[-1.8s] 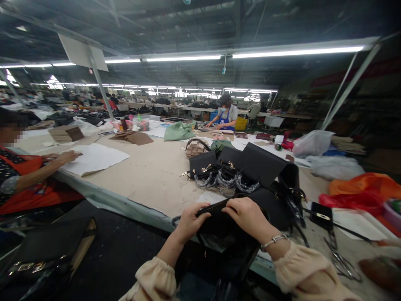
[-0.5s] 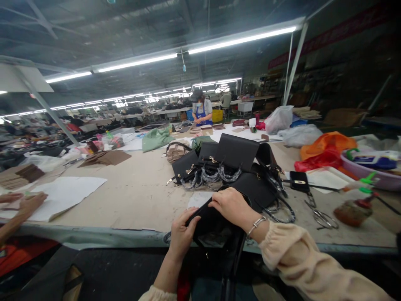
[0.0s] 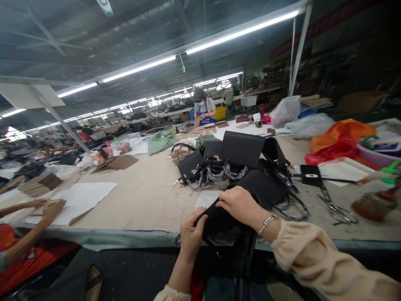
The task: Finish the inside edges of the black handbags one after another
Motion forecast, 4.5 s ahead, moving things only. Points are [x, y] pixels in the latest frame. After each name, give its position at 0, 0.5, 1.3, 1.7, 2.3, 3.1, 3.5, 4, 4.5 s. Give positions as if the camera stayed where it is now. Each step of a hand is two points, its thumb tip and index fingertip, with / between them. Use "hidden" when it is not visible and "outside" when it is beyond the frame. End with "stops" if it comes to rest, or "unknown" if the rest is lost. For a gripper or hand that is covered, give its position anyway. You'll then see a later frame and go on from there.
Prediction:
black handbag with open top: [226, 236] [224, 233] [222, 229] stops
left hand: [205, 216]/[207, 211] [205, 215]/[206, 210] [207, 212]/[206, 208] [207, 209]/[206, 208] [208, 209]/[207, 209] [209, 205]/[209, 207] stops
right hand: [218, 203]/[224, 204] [217, 203]/[224, 202] [217, 200]/[222, 200] [216, 200]/[222, 199] [216, 199]/[222, 199] [222, 197]/[225, 197] [220, 193]/[224, 193] stops

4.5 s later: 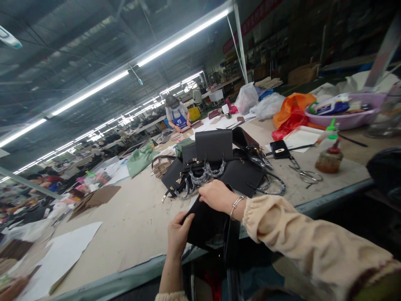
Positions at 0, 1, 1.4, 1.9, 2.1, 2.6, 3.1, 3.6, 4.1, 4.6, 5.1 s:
black handbag with open top: [211, 232] [211, 232] [211, 231] [211, 231] [210, 231] [211, 230] [213, 226] [215, 224] [215, 224] [215, 223] [214, 221]
left hand: [193, 215]/[194, 216] [192, 215]/[193, 217] [191, 214]/[193, 216] [191, 213]/[193, 216] [190, 214]/[192, 217] [195, 200]/[198, 202] [196, 200]/[199, 203] [197, 199]/[200, 204] [197, 200]/[199, 203] [202, 192]/[204, 191] [200, 191]/[202, 191]
right hand: [200, 198]/[204, 197] [201, 199]/[204, 195] [201, 200]/[202, 195] [201, 199]/[202, 196] [200, 199]/[203, 196] [200, 195]/[202, 194] [208, 190]/[209, 188] [208, 187]/[208, 186] [207, 185]/[208, 186] [207, 184]/[207, 184] [210, 184]/[210, 182]

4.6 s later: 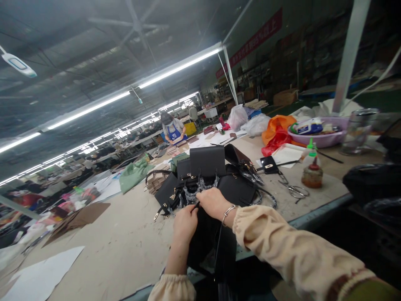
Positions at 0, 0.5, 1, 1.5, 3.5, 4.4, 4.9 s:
black handbag with open top: [209, 242] [207, 240] [208, 241] [210, 241] [215, 239] [219, 233] [209, 228]
right hand: [200, 200]/[201, 201] [204, 200]/[203, 198] [204, 197]/[203, 199] [203, 198]/[203, 199] [239, 215]/[228, 201] [218, 208]/[217, 201] [211, 204]/[208, 201]

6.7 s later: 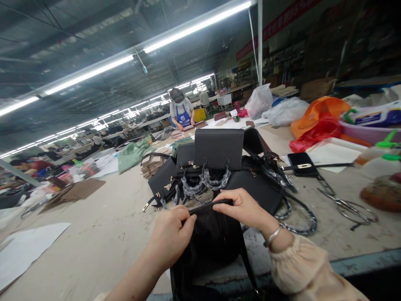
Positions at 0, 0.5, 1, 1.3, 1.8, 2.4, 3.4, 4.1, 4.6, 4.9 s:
black handbag with open top: [209, 252] [211, 255] [211, 257] [209, 258] [209, 263] [218, 261] [216, 269] [217, 277] [226, 275] [223, 276]
left hand: [194, 214]/[189, 232] [193, 215]/[190, 231] [193, 215]/[189, 231] [192, 216]/[188, 233] [186, 232]/[185, 242] [190, 215]/[187, 228] [190, 216]/[188, 231] [197, 248]/[191, 246] [203, 228]/[199, 231] [196, 221]/[197, 230]
right hand: [216, 207]/[213, 207] [210, 213]/[208, 211] [208, 211]/[213, 214] [204, 215]/[205, 215] [205, 213]/[211, 216] [217, 211]/[226, 217] [205, 215]/[210, 222] [210, 215]/[213, 224] [219, 216]/[219, 223] [218, 216]/[218, 223]

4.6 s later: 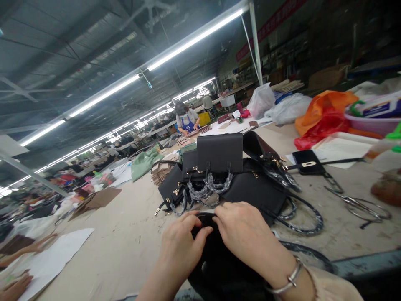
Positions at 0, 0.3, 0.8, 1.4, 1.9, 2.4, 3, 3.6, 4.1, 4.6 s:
black handbag with open top: [226, 268] [223, 269] [217, 268] [220, 269] [224, 267] [228, 263] [222, 261] [222, 254] stops
left hand: [205, 228]/[201, 230] [198, 222]/[199, 230] [196, 219]/[196, 228] [199, 236]/[197, 223] [194, 237]/[204, 219] [204, 221]/[201, 229] [199, 218]/[199, 228] [199, 214]/[199, 223] [201, 212]/[199, 221] [201, 216]/[199, 216]
right hand: [218, 217]/[219, 223] [217, 217]/[218, 223] [207, 218]/[210, 223] [207, 215]/[209, 223] [223, 209]/[223, 215] [219, 206]/[218, 209] [211, 206]/[212, 209] [209, 204]/[209, 207] stops

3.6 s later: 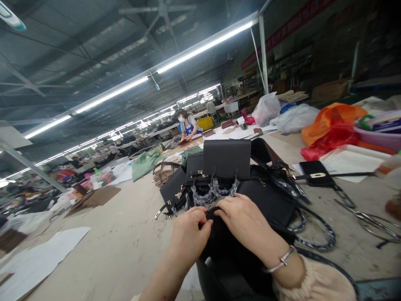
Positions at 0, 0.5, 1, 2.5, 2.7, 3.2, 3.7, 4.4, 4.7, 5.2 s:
left hand: [207, 220]/[207, 230] [209, 218]/[207, 227] [208, 222]/[207, 222] [201, 220]/[201, 216] [201, 217]/[204, 217] [206, 216]/[208, 217] [202, 212]/[204, 218] stops

